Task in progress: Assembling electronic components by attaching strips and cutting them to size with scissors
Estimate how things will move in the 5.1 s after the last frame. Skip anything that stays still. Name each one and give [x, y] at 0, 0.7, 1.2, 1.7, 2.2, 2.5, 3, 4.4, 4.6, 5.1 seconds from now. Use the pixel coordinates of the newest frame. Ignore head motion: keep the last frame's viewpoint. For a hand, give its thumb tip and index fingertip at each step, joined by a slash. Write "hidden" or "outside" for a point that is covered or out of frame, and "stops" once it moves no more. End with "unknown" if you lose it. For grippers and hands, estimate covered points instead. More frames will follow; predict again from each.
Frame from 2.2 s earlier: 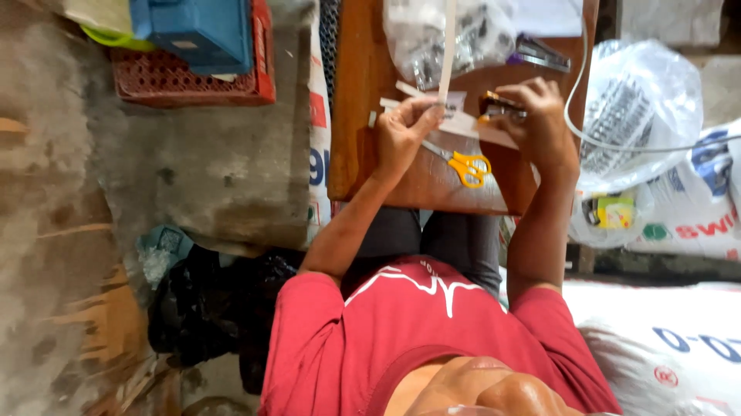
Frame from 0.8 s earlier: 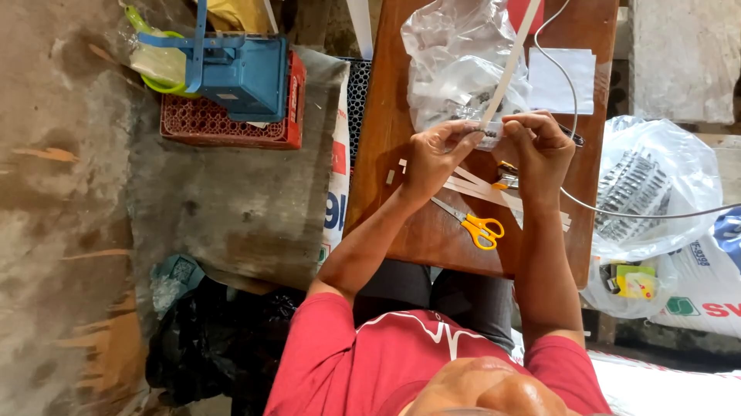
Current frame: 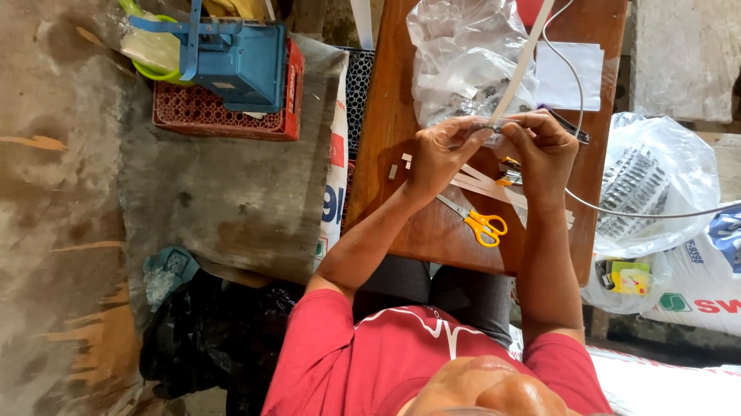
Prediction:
long white paper strip: [522, 62] [516, 66] [513, 67] [512, 70] [508, 93] [504, 96] [502, 91] [520, 113] [519, 111] [506, 82]
small clear packet of dark parts: [493, 135] [493, 135] [490, 136] [489, 138] [496, 135] [495, 137] [498, 135] [506, 150] [506, 151] [498, 139]
left hand: [493, 132]/[488, 123] [483, 121]/[484, 115] [476, 119]/[481, 118] [477, 120]/[482, 118] [480, 128]/[488, 123] [490, 136]/[492, 128] [489, 133]/[490, 127] [502, 145]/[505, 138] [501, 144]/[502, 141] [490, 135]/[492, 128]
right hand: [503, 125]/[508, 120] [503, 123]/[510, 126] [497, 125]/[507, 126] [498, 127]/[505, 129] [506, 122]/[510, 128] [502, 125]/[507, 128] [523, 114]/[514, 119] [502, 126]/[512, 135] [502, 127]/[510, 135] [510, 199]/[520, 161]

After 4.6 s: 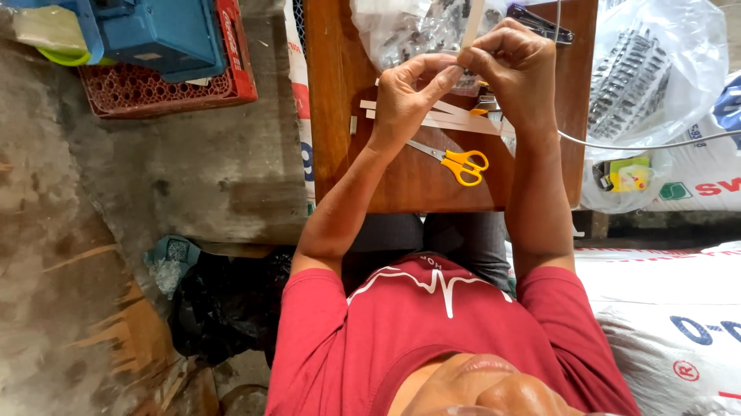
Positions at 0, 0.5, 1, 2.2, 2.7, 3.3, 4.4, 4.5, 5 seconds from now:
yellow and metal stapler: [487, 103] [488, 98] [504, 70] [505, 79] [502, 80] [492, 77] [478, 92] [474, 92] [476, 119]
long white paper strip: [474, 23] outside outside [504, 30] [524, 28] [541, 21] [403, 18] [384, 16] [379, 18]
small clear packet of dark parts: [465, 79] [455, 65] [453, 66] [481, 78] [478, 78] [473, 72] [419, 40] [403, 33] [400, 35]
left hand: [457, 71]/[459, 66] [445, 61]/[446, 52] [439, 65]/[441, 55] [469, 85]/[471, 73] [467, 85]/[469, 70] [461, 81]/[463, 68] [403, 42]/[407, 39] [387, 36]/[388, 28] [382, 38]/[383, 29]
right hand: [457, 49]/[467, 58] [483, 131]/[489, 83] [499, 77]/[505, 48] [472, 104]/[492, 61] [468, 97]/[480, 64] [468, 90]/[466, 60] [472, 114]/[475, 80] [465, 109]/[474, 75] [461, 18]/[471, 23]

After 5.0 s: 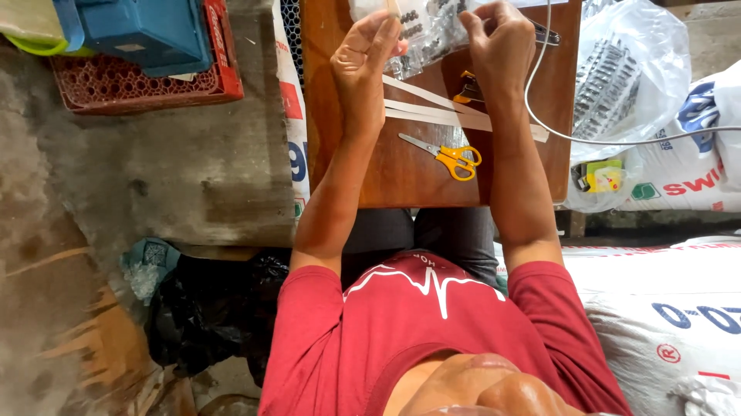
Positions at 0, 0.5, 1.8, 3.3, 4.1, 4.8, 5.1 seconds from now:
long white paper strip: [391, 7] [413, 7] outside outside [487, 32] [500, 32] [500, 34]
small clear packet of dark parts: [411, 24] [431, 39] [463, 98] [476, 90] stops
small clear packet of dark parts: [461, 12] [471, 17] [480, 78] [484, 72] [494, 57] [485, 65] [486, 65]
left hand: [394, 27]/[394, 18] [416, 43]/[416, 29] [452, 84]/[462, 76] [466, 87]/[471, 74] [467, 75]/[468, 69] [476, 82]/[477, 77] [477, 83]/[478, 77]
right hand: [463, 15]/[472, 21] [484, 21]/[484, 38] [481, 95]/[478, 46] [465, 67]/[466, 63] [498, 42]/[504, 45] [485, 47]/[497, 57] [486, 49]/[493, 57]

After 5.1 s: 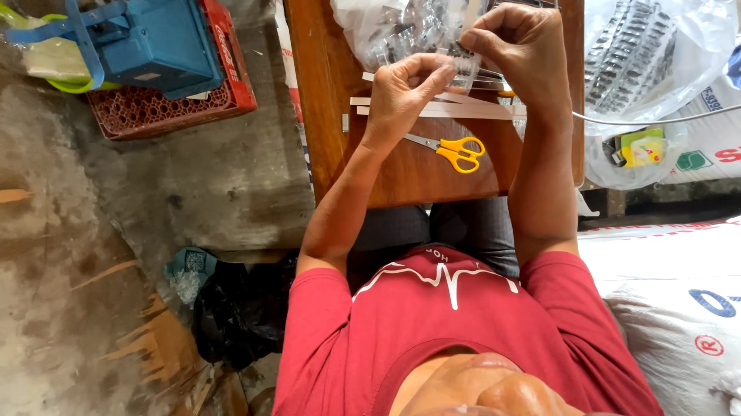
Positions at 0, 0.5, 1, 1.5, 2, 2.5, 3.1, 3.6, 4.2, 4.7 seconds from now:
yellow and metal stapler: [491, 82] [491, 82] [491, 82] [491, 82] [491, 82] [491, 82] [491, 82] [491, 82] [491, 82] [467, 78]
long white paper strip: [472, 16] [474, 16] [476, 14] [472, 15] [464, 17] [463, 16] [457, 23] [462, 21] [434, 23] [400, 20]
small clear packet of dark parts: [460, 79] [456, 80] [462, 76] [461, 77] [456, 79] [456, 82] [453, 82] [452, 83] [440, 74] [416, 61]
small clear packet of dark parts: [463, 51] [460, 51] [464, 53] [460, 54] [452, 56] [452, 57] [451, 57] [453, 57] [443, 47] [412, 36]
left hand: [453, 71]/[456, 64] [436, 60]/[454, 58] [447, 70]/[455, 54] [452, 70]/[453, 60] [450, 65]/[449, 67] [449, 66]/[450, 62] [445, 64]/[447, 60] [441, 60]/[450, 53] [428, 55]/[432, 48] [400, 42]/[404, 31]
right hand: [462, 33]/[470, 41] [457, 30]/[472, 39] [464, 31]/[476, 37] [459, 35]/[473, 43] [449, 41]/[465, 46] [448, 43]/[464, 47] [458, 41]/[460, 41] [455, 40]/[464, 49] [472, 31]/[464, 26] [467, 104]/[475, 69]

